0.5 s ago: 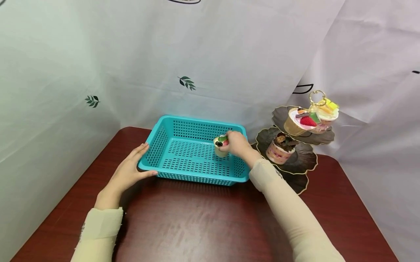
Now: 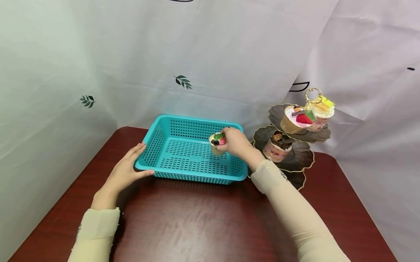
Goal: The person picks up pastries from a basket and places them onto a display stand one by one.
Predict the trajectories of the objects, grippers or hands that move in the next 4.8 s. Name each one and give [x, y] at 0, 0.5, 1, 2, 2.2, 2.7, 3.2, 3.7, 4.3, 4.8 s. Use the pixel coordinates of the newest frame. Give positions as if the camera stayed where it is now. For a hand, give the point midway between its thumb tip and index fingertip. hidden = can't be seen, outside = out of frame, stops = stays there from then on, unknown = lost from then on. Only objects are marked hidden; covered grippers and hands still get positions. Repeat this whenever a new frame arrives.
cream cupcake with strawberry, blueberries and green leaf: [219, 143] [220, 143] [226, 147] [242, 154] [246, 155] [253, 155] [261, 157] [271, 159] [283, 164] [296, 165]
right hand: [214, 141] [217, 141] [223, 145] [240, 152] [243, 152] [251, 152] [260, 154] [271, 156] [282, 162] [296, 163]

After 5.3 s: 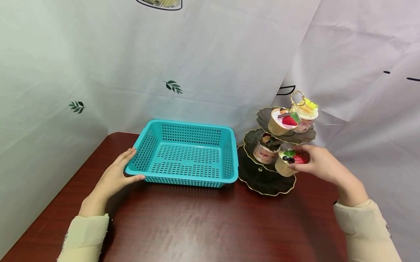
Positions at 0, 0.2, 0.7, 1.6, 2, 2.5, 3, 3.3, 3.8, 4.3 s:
cream cupcake with strawberry, blueberries and green leaf: [289, 162] [291, 159] [294, 154] [289, 151] stops
right hand: [291, 160] [293, 158] [295, 153] [287, 143] [285, 142] [285, 144] [288, 145] [290, 146] [291, 147] [298, 149]

